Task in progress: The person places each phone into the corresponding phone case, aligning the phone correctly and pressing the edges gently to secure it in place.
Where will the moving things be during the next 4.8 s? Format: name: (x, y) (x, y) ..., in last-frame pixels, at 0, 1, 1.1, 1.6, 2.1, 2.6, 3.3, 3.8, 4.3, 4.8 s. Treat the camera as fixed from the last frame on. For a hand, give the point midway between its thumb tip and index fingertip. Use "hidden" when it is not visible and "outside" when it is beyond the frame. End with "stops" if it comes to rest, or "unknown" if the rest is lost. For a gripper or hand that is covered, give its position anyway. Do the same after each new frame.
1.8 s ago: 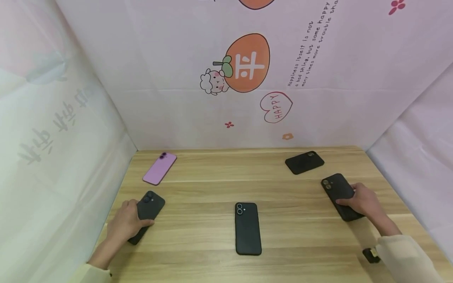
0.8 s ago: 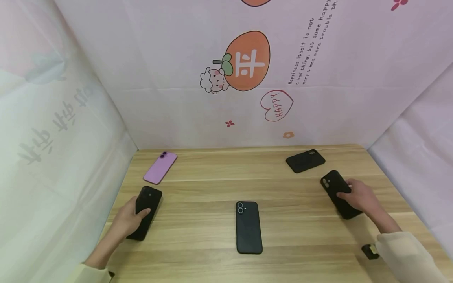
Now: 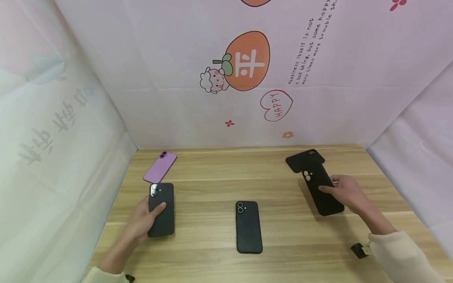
dark gray phone: (161, 210) (200, 207) (204, 207) (217, 208) (224, 209) (221, 215) (229, 216) (229, 215) hidden hidden
black phone case: (323, 189) (282, 188) (276, 190) (256, 193) (246, 197) (236, 201) (231, 203) (230, 205) (232, 211) (238, 221)
left hand: (168, 199) (206, 195) (209, 195) (222, 195) (229, 193) (233, 193) (234, 194) (233, 195) (238, 201) (246, 208)
right hand: (327, 189) (286, 187) (281, 188) (262, 193) (250, 196) (239, 197) (235, 199) (238, 199) (251, 182) (240, 188)

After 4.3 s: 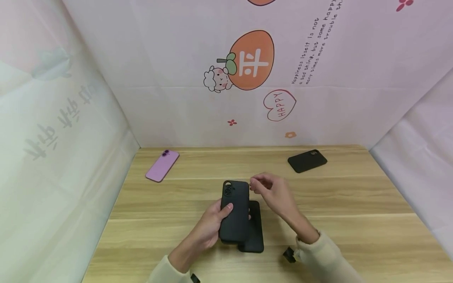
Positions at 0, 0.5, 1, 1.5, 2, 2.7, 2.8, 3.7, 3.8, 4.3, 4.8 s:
black phone case: (234, 211) (240, 221) (240, 223) (241, 223) (236, 215) (235, 214) (235, 214) (237, 216) (237, 216) (234, 210) (228, 200)
left hand: (240, 200) (248, 208) (249, 210) (250, 211) (244, 204) (242, 203) (242, 203) (239, 203) (238, 204) (232, 199) (225, 191)
right hand: (253, 182) (243, 188) (241, 190) (240, 189) (245, 187) (247, 188) (247, 188) (247, 190) (247, 190) (245, 195) (241, 207)

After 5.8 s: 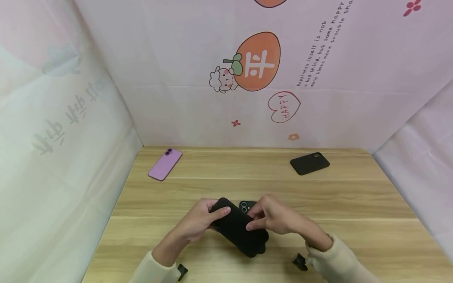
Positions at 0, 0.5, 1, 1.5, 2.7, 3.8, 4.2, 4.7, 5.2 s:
black phone case: (239, 226) (235, 206) (234, 201) (234, 202) (236, 203) (229, 198) stops
left hand: (237, 211) (229, 195) (224, 189) (225, 190) (226, 191) (220, 186) stops
right hand: (254, 229) (252, 202) (260, 192) (261, 193) (261, 194) (254, 209) (253, 211) stops

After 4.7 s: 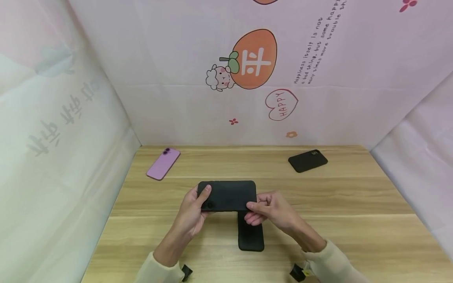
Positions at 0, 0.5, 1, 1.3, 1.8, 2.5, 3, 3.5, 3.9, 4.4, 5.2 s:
black phone case: (227, 196) (226, 199) (231, 209) (233, 216) (230, 203) (224, 212) (222, 218) (221, 219) stops
left hand: (217, 184) (216, 186) (224, 193) (229, 198) (224, 195) (217, 204) (218, 209) (218, 213) (216, 212) (211, 205) (164, 163)
right hand: (252, 211) (252, 212) (243, 203) (239, 209) (239, 201) (236, 211) (234, 216) (233, 219) (232, 222) (240, 206) (312, 161)

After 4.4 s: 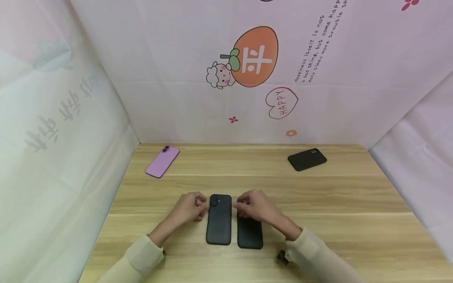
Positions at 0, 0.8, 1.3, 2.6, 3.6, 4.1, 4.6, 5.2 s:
purple phone: (163, 161) (163, 161) (164, 159) (165, 164) (165, 164) (174, 165) (198, 174) (215, 182)
black phone case: (307, 160) (307, 160) (305, 159) (319, 176) (314, 177) (306, 175) (286, 170) (251, 174)
left hand: (211, 203) (164, 161) (165, 161) (166, 169) (166, 163) (177, 161) (203, 169) (220, 177)
right hand: (240, 204) (311, 160) (304, 155) (324, 174) (318, 175) (311, 173) (289, 169) (255, 171)

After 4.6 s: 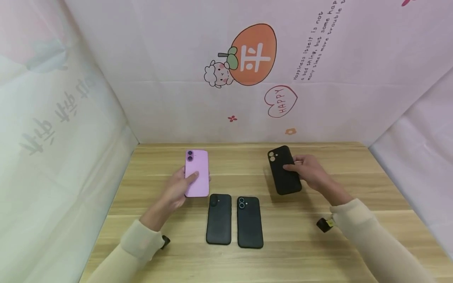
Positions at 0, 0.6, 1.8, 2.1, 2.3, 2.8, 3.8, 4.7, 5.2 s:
purple phone: (197, 174) (213, 182) (224, 188) (223, 187) (225, 189) hidden hidden hidden hidden
black phone case: (285, 170) (249, 174) (224, 182) (223, 184) (225, 187) (234, 198) (231, 194) (234, 197) (226, 184)
left hand: (201, 168) (219, 176) (226, 176) (227, 178) (230, 180) (240, 191) (237, 187) (236, 188) (227, 177)
right hand: (288, 168) (254, 171) (232, 176) (240, 170) (243, 165) (235, 166) (243, 168) (244, 173) (239, 185)

